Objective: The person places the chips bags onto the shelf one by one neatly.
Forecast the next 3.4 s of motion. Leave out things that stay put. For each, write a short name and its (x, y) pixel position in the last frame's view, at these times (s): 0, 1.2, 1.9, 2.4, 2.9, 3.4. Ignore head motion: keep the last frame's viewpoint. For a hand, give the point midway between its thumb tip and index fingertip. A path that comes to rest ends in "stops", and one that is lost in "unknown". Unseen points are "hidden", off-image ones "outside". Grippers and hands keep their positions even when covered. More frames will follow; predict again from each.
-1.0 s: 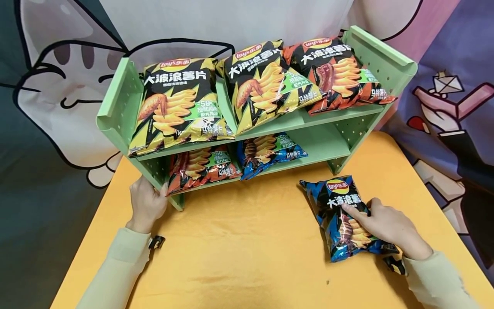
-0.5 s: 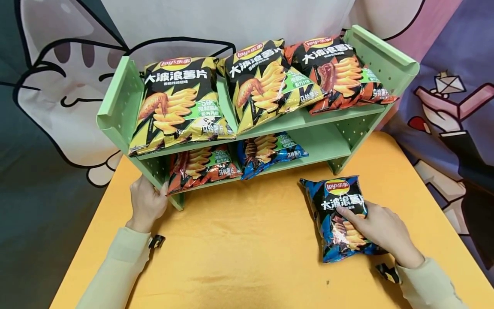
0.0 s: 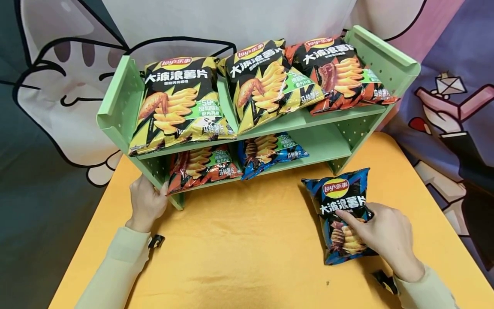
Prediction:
blue Lay's chips bag: (345, 216) (345, 170) (340, 151) (333, 141) (317, 139) hidden
right hand: (356, 223) (355, 175) (336, 145) (324, 110) (313, 105) unknown

